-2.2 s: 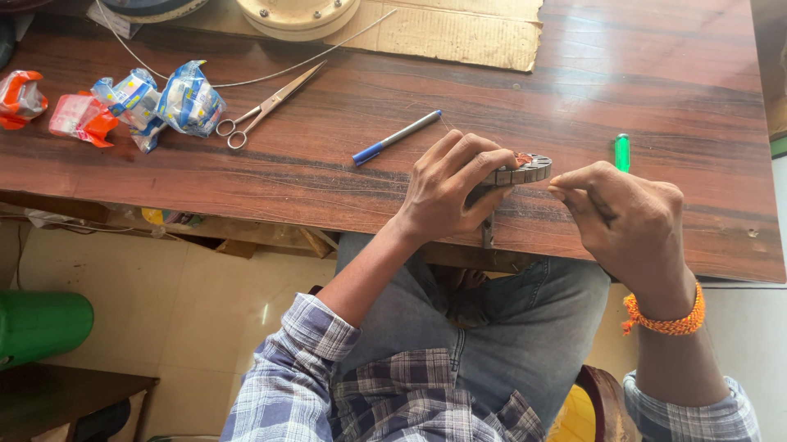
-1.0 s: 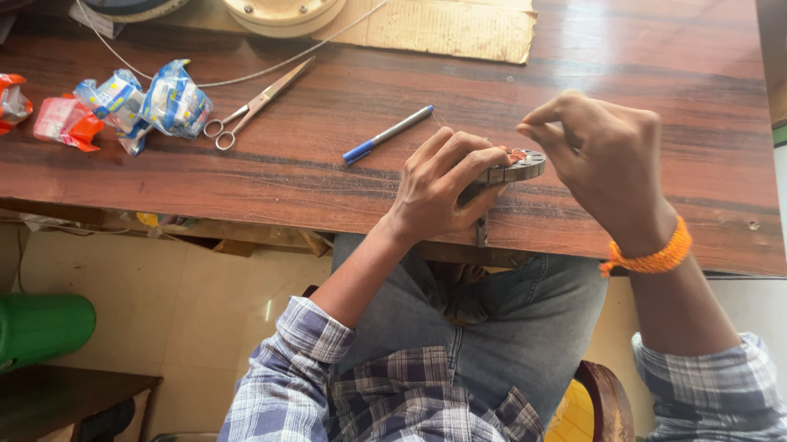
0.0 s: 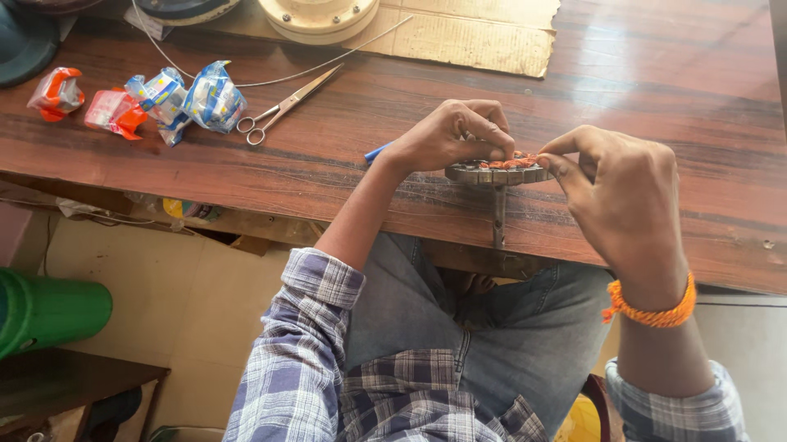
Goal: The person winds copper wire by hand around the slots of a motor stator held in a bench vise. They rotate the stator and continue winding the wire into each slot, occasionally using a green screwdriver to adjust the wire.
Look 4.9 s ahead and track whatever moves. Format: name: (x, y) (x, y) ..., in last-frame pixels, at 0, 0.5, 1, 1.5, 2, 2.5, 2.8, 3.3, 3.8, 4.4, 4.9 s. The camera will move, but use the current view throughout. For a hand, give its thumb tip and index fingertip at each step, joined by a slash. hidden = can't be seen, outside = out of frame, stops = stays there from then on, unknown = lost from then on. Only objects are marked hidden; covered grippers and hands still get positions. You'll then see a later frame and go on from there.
round metal motor stator with shaft: (499, 171) (505, 169) (514, 169) (522, 175) (521, 172) (509, 172) (504, 171) (507, 169) (505, 167) (520, 172) (522, 172)
thin copper wire: (537, 158) (517, 189) (521, 216) (550, 179) (524, 130) (515, 129) (538, 161) (518, 190) (509, 201) (531, 226) (566, 186)
left hand: (506, 159)/(522, 149) (507, 158)/(524, 147) (512, 202)/(520, 153) (517, 195)/(525, 162) (518, 196)/(518, 165) (517, 142)/(517, 145) (497, 154)/(502, 156) (514, 156)/(522, 151) (527, 130)/(508, 165) (533, 202)/(541, 153) (517, 184)/(526, 159)
right hand: (544, 157)/(548, 149) (531, 192)/(526, 187) (528, 221)/(524, 218) (554, 176)/(564, 179) (530, 122)/(538, 121) (520, 124)/(533, 123) (547, 160)/(552, 152) (532, 191)/(528, 183) (525, 204)/(518, 195) (545, 232)/(538, 225) (574, 183)/(583, 181)

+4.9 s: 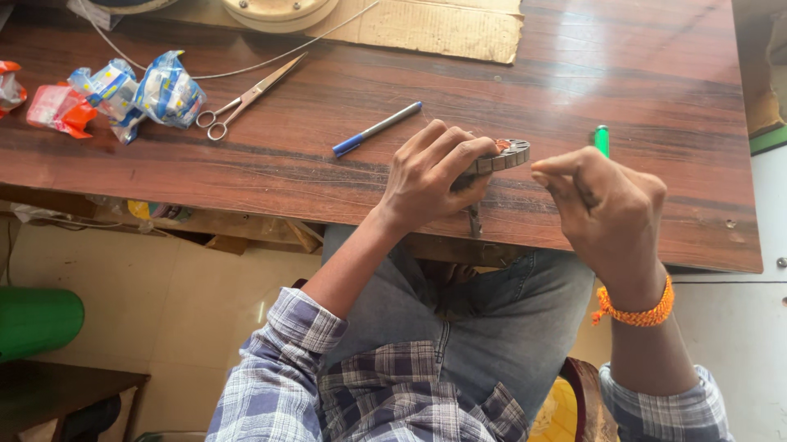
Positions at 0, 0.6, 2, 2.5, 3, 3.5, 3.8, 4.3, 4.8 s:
round metal motor stator with shaft: (489, 160) (489, 160) (477, 160) (477, 157) (491, 160) (488, 161) (488, 160) (473, 162) (480, 156)
thin copper wire: (532, 172) (543, 169) (522, 147) (485, 191) (549, 184) (513, 130) (488, 117) (503, 159) (478, 194)
left hand: (486, 171)/(492, 146) (487, 175)/(494, 146) (481, 146)/(496, 131) (482, 139)/(495, 126) (493, 179)/(498, 142) (497, 178)/(495, 141) (502, 140)/(500, 107) (480, 148)/(491, 134) (483, 136)/(491, 128)
right hand: (540, 168)/(549, 167) (549, 167)/(555, 162) (522, 144)/(524, 138) (484, 197)/(485, 192) (554, 185)/(562, 183) (514, 127)/(523, 126) (490, 115)/(503, 109) (509, 160)/(511, 148) (485, 200)/(483, 195)

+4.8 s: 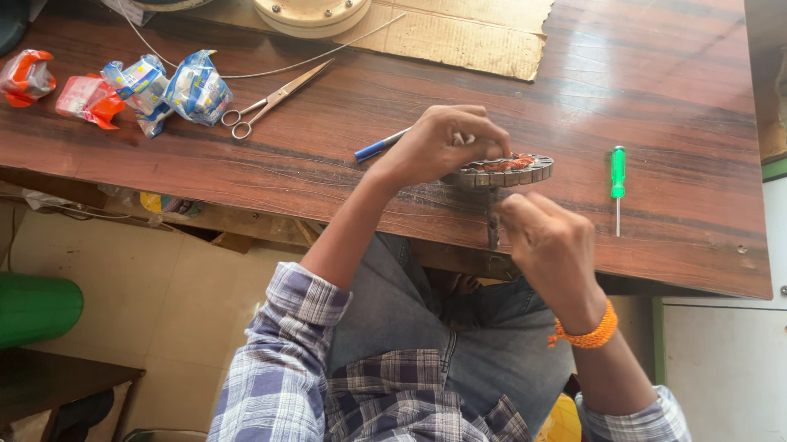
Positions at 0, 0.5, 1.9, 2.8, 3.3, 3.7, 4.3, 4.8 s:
thin copper wire: (496, 207) (567, 199) (523, 180) (565, 201) (537, 167) (553, 156) (503, 116) (524, 146)
left hand: (503, 152)/(512, 144) (514, 190)/(516, 158) (500, 164)/(511, 154) (516, 192)/(518, 159) (515, 199)/(520, 162) (515, 199)/(519, 156) (520, 204)/(487, 98) (511, 162)/(499, 74)
right hand: (502, 214)/(500, 209) (572, 199)/(577, 197) (531, 179)/(533, 173) (572, 201)/(579, 198) (546, 163)/(548, 166) (559, 151)/(561, 152) (509, 113)/(511, 112) (529, 142)/(538, 138)

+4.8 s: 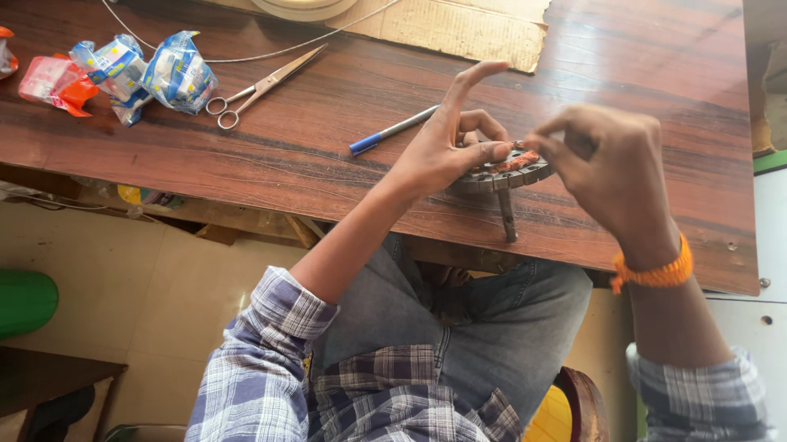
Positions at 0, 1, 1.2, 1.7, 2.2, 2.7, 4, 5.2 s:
thin copper wire: (524, 141) (529, 224) (558, 209) (544, 159) (552, 182) (520, 130) (507, 194) (537, 160)
left hand: (510, 157)/(500, 66) (520, 194)/(531, 151) (505, 186)/(517, 151) (502, 189)/(516, 153) (504, 189)/(514, 156) (506, 185)/(516, 149) (492, 150)/(508, 140) (503, 190)/(518, 154)
right hand: (529, 137)/(538, 133) (542, 226)/(534, 220) (565, 210)/(569, 207) (551, 155)/(557, 156) (563, 179)/(568, 180) (528, 127)/(532, 121) (516, 197)/(522, 186) (545, 156)/(546, 161)

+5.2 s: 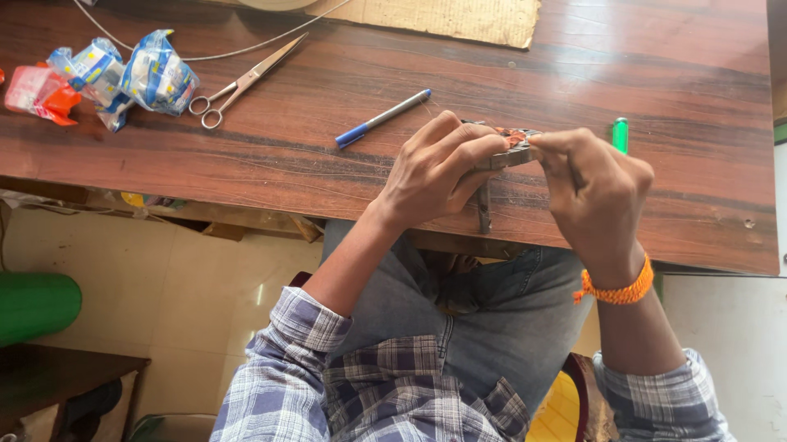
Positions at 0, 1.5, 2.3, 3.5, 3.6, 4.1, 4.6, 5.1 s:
round metal motor stator with shaft: (499, 152) (484, 150) (490, 148) (494, 150) (494, 148) (495, 154) (482, 154) (484, 150)
green-handled screwdriver: (620, 138) (620, 138) (620, 138) (620, 138) (620, 138) (627, 152) (623, 147) (736, 165)
thin copper wire: (529, 142) (502, 148) (525, 155) hidden hidden hidden hidden hidden
left hand: (497, 175)/(508, 137) (483, 137)/(499, 123) (485, 134)/(502, 126) (483, 168)/(501, 131) (487, 168)/(509, 129) (479, 176)/(509, 136) (473, 176)/(504, 135) (474, 177)/(485, 127)
right hand: (537, 138)/(539, 143) (506, 174)/(512, 147) (532, 153)/(533, 142) (625, 173)/(630, 180) (618, 153)/(630, 146) (603, 175)/(637, 140) (605, 171)/(626, 146) (742, 178)/(740, 160)

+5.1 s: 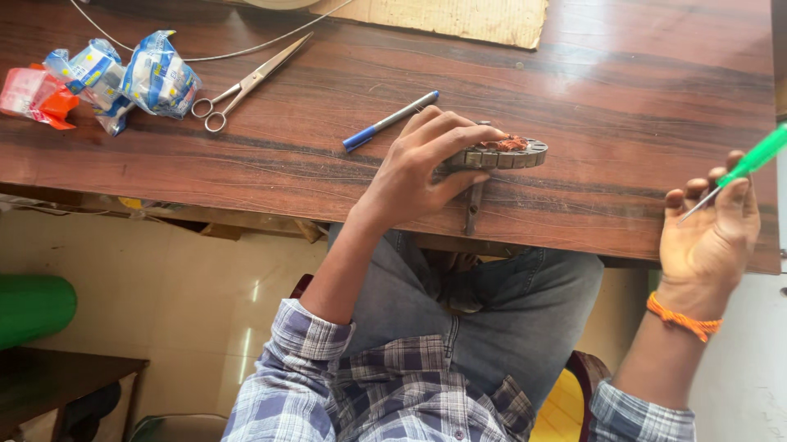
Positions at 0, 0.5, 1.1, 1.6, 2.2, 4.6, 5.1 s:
round metal motor stator with shaft: (494, 153) (497, 156) (495, 156) (497, 155) (491, 155) (482, 141) (482, 141)
green-handled screwdriver: (743, 169) (578, 223) (552, 202) (560, 209) (610, 208) (613, 156) hidden
left hand: (483, 180)/(497, 131) (491, 184)/(499, 133) (495, 183)/(500, 137) (496, 181)/(505, 129) (483, 180)/(491, 145) (213, 152)/(234, 153) (235, 143)/(250, 153)
right hand: (744, 180)/(742, 161) (546, 220)/(576, 204) (510, 191)/(528, 178) (519, 194)/(538, 189) (569, 196)/(585, 187) unknown

